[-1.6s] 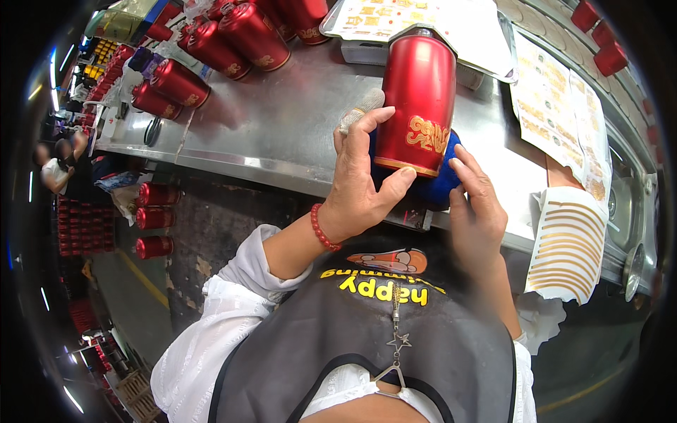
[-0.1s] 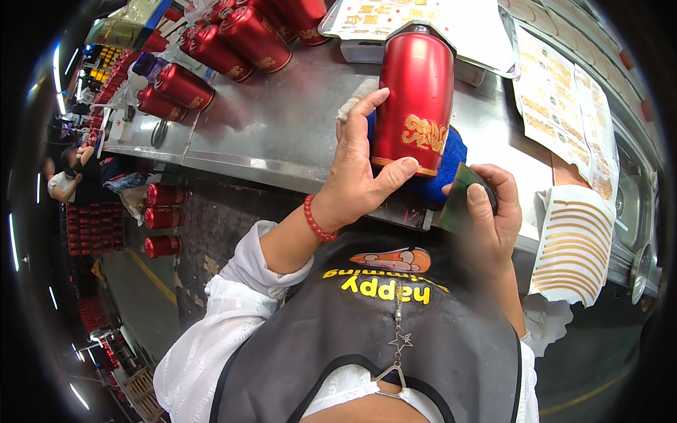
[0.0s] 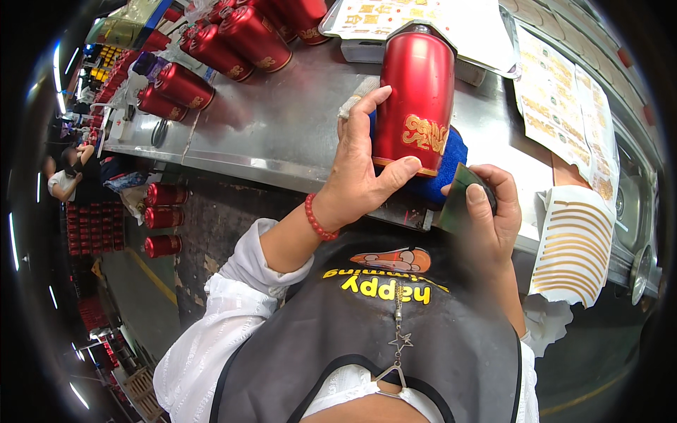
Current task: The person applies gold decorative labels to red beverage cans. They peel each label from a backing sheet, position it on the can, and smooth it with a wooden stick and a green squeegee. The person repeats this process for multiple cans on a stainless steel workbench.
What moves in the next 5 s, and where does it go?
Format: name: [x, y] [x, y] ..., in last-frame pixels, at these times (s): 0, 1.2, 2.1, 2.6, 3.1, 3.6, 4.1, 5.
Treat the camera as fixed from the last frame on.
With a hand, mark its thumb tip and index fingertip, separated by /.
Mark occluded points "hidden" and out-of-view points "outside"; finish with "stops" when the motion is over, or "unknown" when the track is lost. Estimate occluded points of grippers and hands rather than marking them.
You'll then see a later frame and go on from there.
square gold label with script: hidden hidden hidden hidden [596, 184] [598, 184] [620, 185] [589, 163]
left hand: [415, 162]/[383, 91] [384, 184]/[402, 176] [399, 178]/[429, 172] [348, 178]/[340, 142] [349, 166]/[335, 127] [347, 174]/[322, 109] [551, 187]/[555, 151] [593, 160]/[591, 161]
right hand: [470, 185]/[468, 170] [453, 182]/[454, 180] [477, 173]/[474, 171] [610, 190]/[610, 181] [603, 184]/[608, 194] [611, 182]/[610, 188] [629, 178]/[626, 184] [611, 166]/[613, 163]

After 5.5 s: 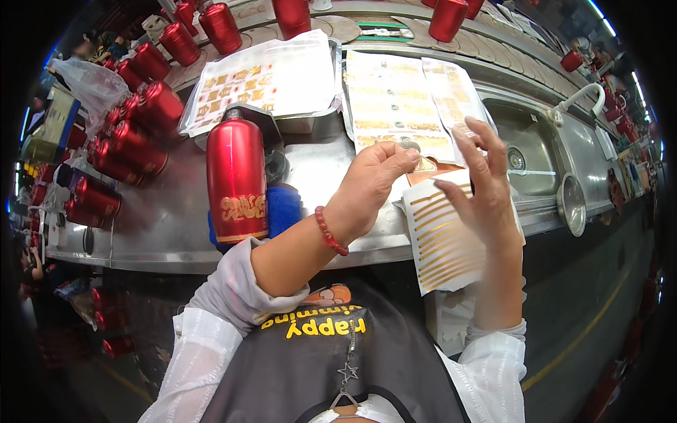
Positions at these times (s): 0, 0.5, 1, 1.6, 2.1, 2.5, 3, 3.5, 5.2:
green squeegee: hidden hidden hidden hidden hidden hidden [418, 204] [406, 210] hidden
square gold label with script: [425, 165] [399, 178] [383, 180] [383, 185] [375, 178] [375, 177] [378, 179] [370, 171] [306, 135]
square gold label: [458, 162] [423, 189] [490, 122] [483, 123] hidden hidden hidden hidden hidden
left hand: [413, 153]/[424, 159] [399, 155]/[409, 166] [381, 154]/[388, 175] [379, 157]/[386, 180] [372, 148]/[386, 176] [350, 144]/[372, 179] [348, 194]/[346, 191] [354, 187]/[355, 178] [272, 236]/[209, 173]
right hand: [444, 176]/[452, 132] [438, 169]/[442, 167] [493, 117]/[495, 123] [488, 113]/[489, 121] [514, 111]/[515, 112] [396, 197]/[398, 170] [400, 172]/[401, 178] [388, 167]/[379, 159] [315, 125]/[323, 116]

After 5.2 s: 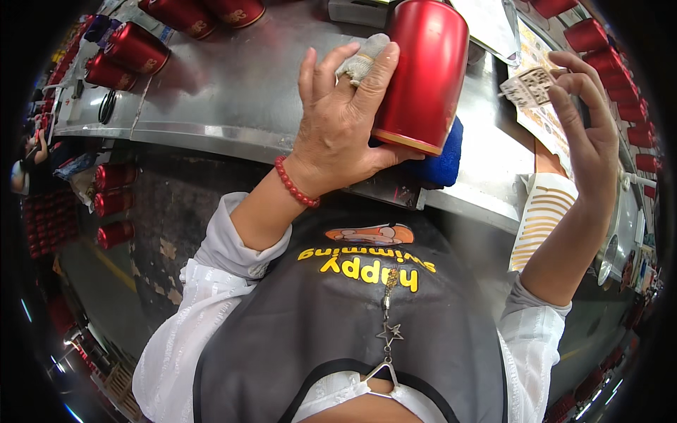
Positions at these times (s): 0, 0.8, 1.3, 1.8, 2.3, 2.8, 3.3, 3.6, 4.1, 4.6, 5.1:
square gold label with script: [528, 88] [440, 63] [436, 62] [440, 60] [440, 57] [437, 63] [434, 67] stops
left hand: [422, 158]/[392, 47] [437, 58]/[396, 12] [421, 31]/[405, 14] [430, 53]/[403, 15] [428, 45]/[410, 9] [431, 55]/[403, 16] [428, 56]/[399, 16] [426, 59]/[398, 13] [428, 62]/[398, 18] [424, 71]/[395, 16] [423, 51]/[401, 19]
right hand: [552, 93]/[554, 88] [454, 39]/[463, 40] [454, 84]/[461, 45] [447, 95]/[452, 55] [449, 96]/[452, 55] [444, 104]/[450, 59] [441, 108]/[447, 59] [441, 109]/[449, 59] [443, 112]/[447, 62] [443, 112]/[446, 60] [455, 109]/[457, 57]

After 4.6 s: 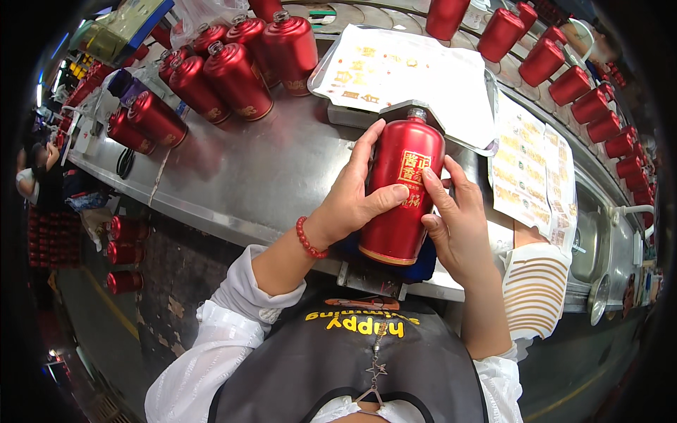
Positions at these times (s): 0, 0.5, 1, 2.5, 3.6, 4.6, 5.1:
red bottle with gold decoration: [401, 188] [403, 191] [401, 187] [404, 185] [291, 229] [131, 301] [131, 298]
green squeegee: hidden hidden [419, 189] [445, 224] hidden hidden hidden
square gold label with script: [413, 178] [413, 178] [413, 176] [413, 176] [276, 250] hidden hidden
left hand: [403, 187]/[383, 125] [402, 169]/[388, 126] [405, 200]/[378, 125] [377, 237]/[401, 198] [167, 217]/[186, 191] [108, 302]/[111, 310] [108, 298]/[106, 305]
right hand: [421, 216]/[422, 173] [431, 212]/[432, 170] [432, 197]/[440, 193] [436, 220]/[442, 203] [331, 301]/[333, 246] [309, 221]/[278, 206] [304, 220]/[278, 205]

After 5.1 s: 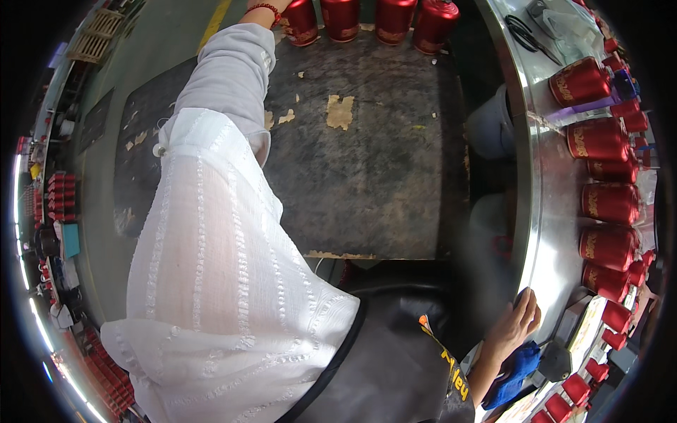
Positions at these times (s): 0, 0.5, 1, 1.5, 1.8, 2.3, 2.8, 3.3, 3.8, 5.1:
red embossed bottle: hidden hidden [610, 351] [597, 375] [595, 356] outside [522, 395] [529, 382] [526, 386] [529, 373]
gold two-character label: hidden hidden hidden hidden hidden hidden hidden hidden [576, 336] [577, 355]
left hand: outside [564, 105]/[564, 93] [631, 249]/[635, 232] [635, 242]/[635, 229] [631, 269]/[645, 255] [571, 397]/[590, 385] [552, 397]/[542, 393] [558, 380]/[560, 355] [556, 372]/[551, 360] [589, 357]/[587, 355]
right hand: [513, 308]/[529, 290] [502, 324]/[516, 310] outside [597, 381]/[604, 379] [607, 360]/[608, 362] unknown

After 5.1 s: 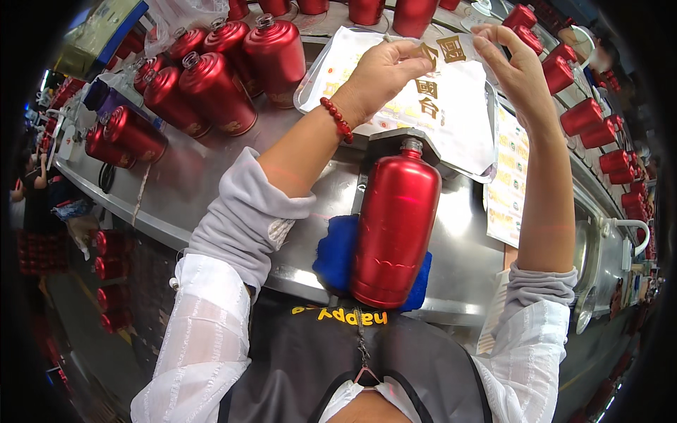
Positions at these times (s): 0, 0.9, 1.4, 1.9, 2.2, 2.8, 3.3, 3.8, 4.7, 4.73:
red embossed bottle: [396, 228] [396, 228] [396, 228] [396, 228] [396, 228] [400, 226] [404, 218] [401, 224] stops
gold two-character label: [426, 95] [438, 125] [442, 123] [428, 125] [438, 116] [483, 220] [468, 287] [418, 231] stops
gold two-character label: [450, 49] [478, 98] [478, 103] [461, 119] hidden hidden hidden hidden hidden hidden
left hand: [432, 67]/[436, 66] [453, 104]/[461, 101] [449, 104]/[462, 88] [441, 91]/[435, 89] [448, 83]/[444, 72] [384, 311]/[375, 217] [394, 300]/[370, 216] [396, 270]/[359, 171] [408, 241]/[378, 164] [408, 241]/[378, 164]
right hand: [477, 39]/[475, 41] [497, 104]/[487, 91] [483, 112]/[486, 114] [469, 122]/[477, 120] [501, 101]/[504, 84] [510, 218]/[521, 209] [485, 278]/[500, 266] [430, 198]/[446, 198] [425, 196]/[442, 190] [425, 196]/[442, 190]

